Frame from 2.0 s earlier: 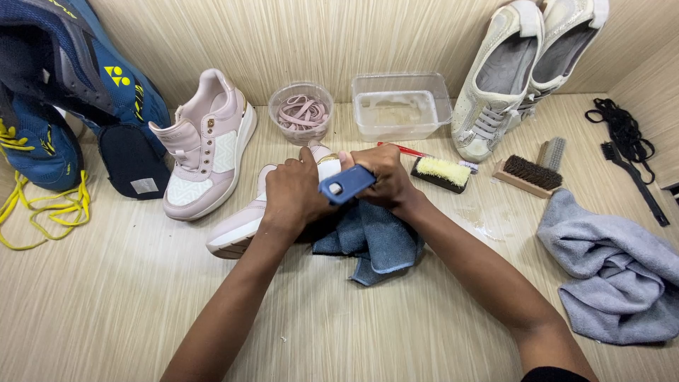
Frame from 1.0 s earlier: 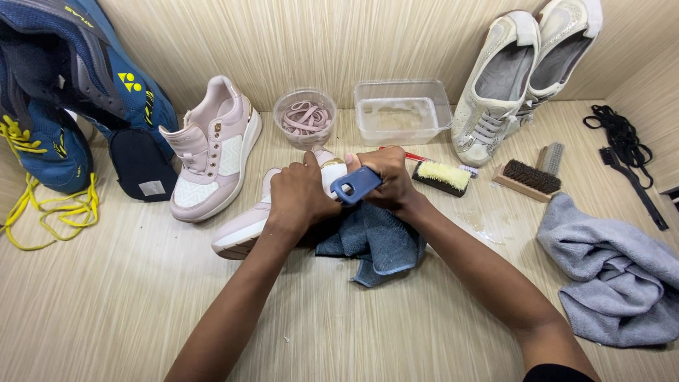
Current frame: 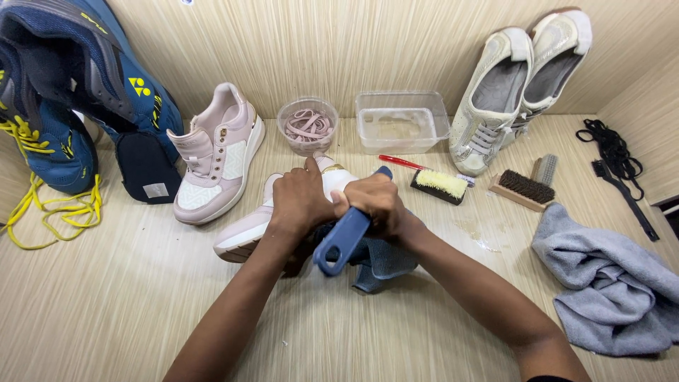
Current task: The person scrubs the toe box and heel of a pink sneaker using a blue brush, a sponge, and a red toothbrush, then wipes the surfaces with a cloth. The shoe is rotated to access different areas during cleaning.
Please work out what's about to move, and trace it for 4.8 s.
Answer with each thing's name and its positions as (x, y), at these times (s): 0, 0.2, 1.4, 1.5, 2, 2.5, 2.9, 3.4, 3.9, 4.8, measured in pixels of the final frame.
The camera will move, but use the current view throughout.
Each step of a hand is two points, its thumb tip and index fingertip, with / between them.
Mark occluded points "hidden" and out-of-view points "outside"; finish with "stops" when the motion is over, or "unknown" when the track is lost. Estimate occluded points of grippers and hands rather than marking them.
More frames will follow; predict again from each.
pink and white sneaker: (282, 213) (282, 215) (275, 209) (276, 208) (282, 219) (282, 214) (283, 211) (284, 204) (283, 202) (294, 199)
long blue scrub brush: (355, 221) (361, 176) (432, 192) stops
dark blue cloth: (380, 258) (380, 258) (365, 230) (366, 230) (356, 226) (382, 245) (379, 202) (425, 239) (332, 210) (392, 221)
left hand: (337, 199)/(311, 176) (342, 207)/(311, 175) (323, 205)/(298, 171) (328, 211)/(300, 172) (318, 212)/(296, 172) (321, 221)/(318, 179) (326, 248)/(320, 183) (319, 243)/(318, 177) (315, 227)/(321, 181) (326, 237)/(326, 179)
right hand: (333, 196)/(355, 218) (340, 169)/(361, 187) (353, 193)/(370, 201) (351, 191)/(372, 206) (354, 188)/(358, 186) (368, 224)/(362, 221) (375, 182)/(353, 174) (421, 215)/(399, 218) (342, 218)/(310, 207) (382, 226)/(382, 209)

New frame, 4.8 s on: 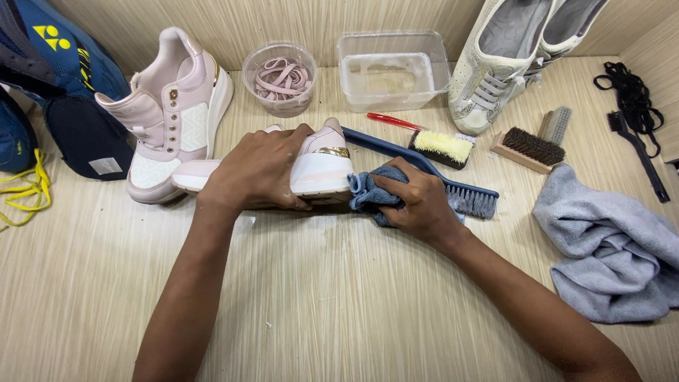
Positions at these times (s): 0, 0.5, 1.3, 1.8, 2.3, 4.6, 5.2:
long blue scrub brush: (422, 163) (422, 163) (422, 163) (422, 163) (422, 163) hidden (295, 51)
left hand: (307, 212)/(304, 145) (302, 215)/(314, 148) (310, 209)/(315, 150) (311, 204)/(287, 142) (314, 209)/(292, 142) stops
right hand: (369, 196)/(369, 178) (367, 192)/(353, 166) (353, 217)/(354, 208) (366, 193)/(349, 173) (409, 151)/(398, 143) unknown

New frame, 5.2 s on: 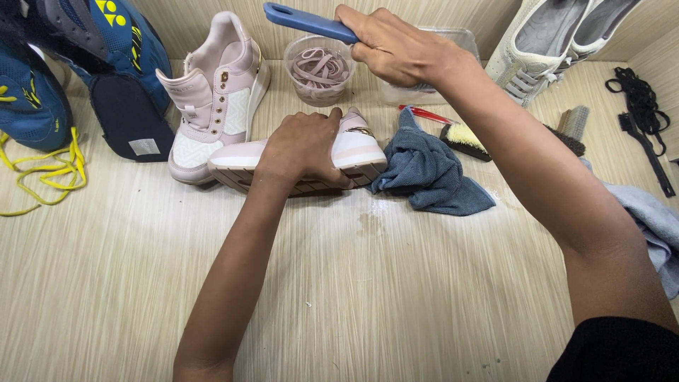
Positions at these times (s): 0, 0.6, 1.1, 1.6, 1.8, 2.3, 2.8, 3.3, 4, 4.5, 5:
pink and white sneaker: (300, 158) (298, 152) (349, 153) (347, 149) (346, 148) (346, 152) (344, 146) (343, 148) (342, 148) (343, 157) (338, 150)
long blue scrub brush: (355, 35) (437, 65) (383, 209) (407, 209) (424, 185) (447, 164) (474, 161) (486, 174) (458, 139) (465, 150) (468, 156)
left hand: (348, 187)/(332, 126) (343, 178)/(328, 125) (368, 149)/(385, 107) (383, 158)/(370, 97) (371, 154)/(365, 97) (381, 163)/(365, 107) (391, 160)/(363, 107) (390, 162)/(365, 113) (386, 164)/(365, 116) stops
right hand: (353, 48)/(356, 42) (392, 61)/(408, 71) (336, 212)/(359, 221) (379, 186)/(405, 203) (396, 168)/(422, 188) (410, 157)/(424, 175) (454, 134)/(456, 169) (474, 125)/(469, 167) (434, 114)/(443, 150) (439, 121)/(440, 156) (429, 119)/(443, 163)

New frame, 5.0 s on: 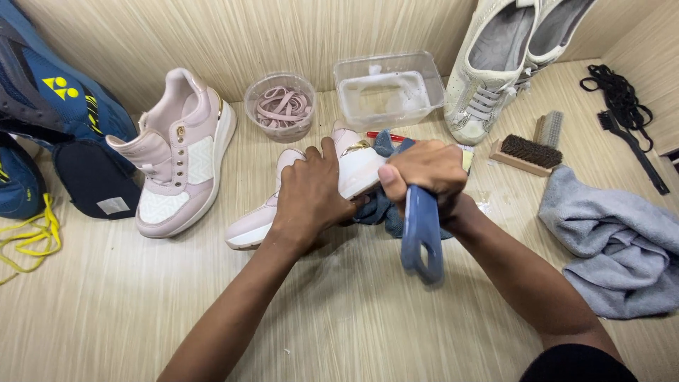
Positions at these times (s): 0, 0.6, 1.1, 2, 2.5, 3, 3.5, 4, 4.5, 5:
long blue scrub brush: (420, 199) (367, 253) (401, 200) (419, 200) (394, 187) (362, 275) (373, 228) (370, 251) (367, 271) (394, 208)
left hand: (360, 206)/(329, 160) (353, 199)/(323, 154) (361, 195)/(320, 151) (379, 214)/(321, 143) (356, 212)/(322, 141) (348, 205)/(318, 140) (347, 208)/(315, 145) (345, 205)/(332, 129) (343, 204)/(332, 131) (363, 202)/(333, 134)
right hand: (380, 162)/(405, 203) (339, 232)/(366, 242) (371, 170)/(395, 201) (376, 161)/(409, 196) (361, 192)/(384, 198) (332, 238)/(358, 252) (343, 221)/(371, 231) (339, 236)/(359, 246) (339, 246)/(362, 254) (348, 243)/(367, 254)

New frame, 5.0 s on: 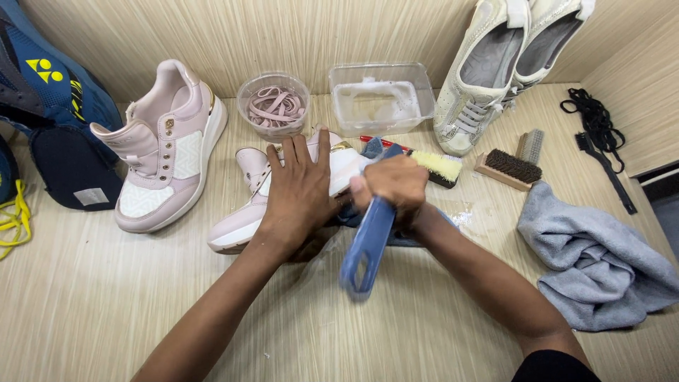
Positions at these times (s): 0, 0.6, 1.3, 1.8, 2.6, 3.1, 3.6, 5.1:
long blue scrub brush: (380, 210) (386, 199) (397, 221) (386, 190) (373, 217) (411, 181) (393, 181) (392, 217)
right hand: (334, 243)/(351, 255) (358, 175)/(379, 206) (359, 180)/(389, 214) (360, 167)/(382, 198) (343, 197)/(364, 218) (378, 149)/(396, 186) (362, 162)/(383, 192) (359, 180)/(389, 212)

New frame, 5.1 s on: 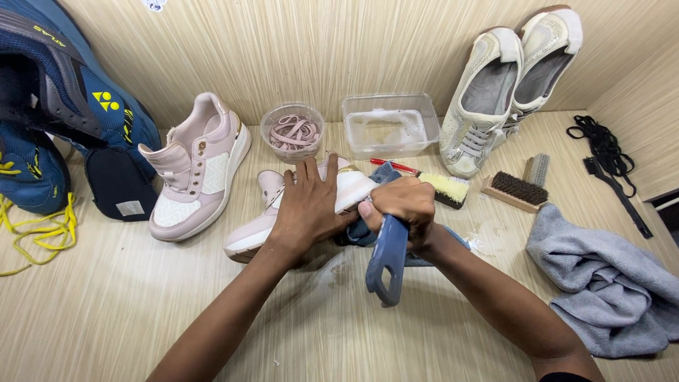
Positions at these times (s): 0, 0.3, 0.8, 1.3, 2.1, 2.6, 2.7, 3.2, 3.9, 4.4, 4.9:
long blue scrub brush: (394, 227) (377, 205) (378, 244) (377, 219) (383, 201) (395, 233) (389, 201) (383, 245) (387, 234) (419, 201) (394, 201)
left hand: (362, 217)/(330, 157) (350, 221)/(330, 155) (354, 219)/(331, 156) (346, 216)/(330, 155) (352, 222)/(330, 157) (361, 218)/(331, 157) (358, 218)/(329, 157) (353, 220)/(328, 159) (356, 224)/(330, 160) stops
right hand: (364, 192)/(391, 223) (362, 182)/(383, 206) (350, 213)/(376, 238) (355, 196)/(377, 219) (367, 180)/(387, 203) (365, 202)/(385, 233) (366, 187)/(383, 213) (362, 206)/(379, 232) (362, 204)/(384, 234) (389, 170)/(404, 201) (367, 177)/(387, 207)

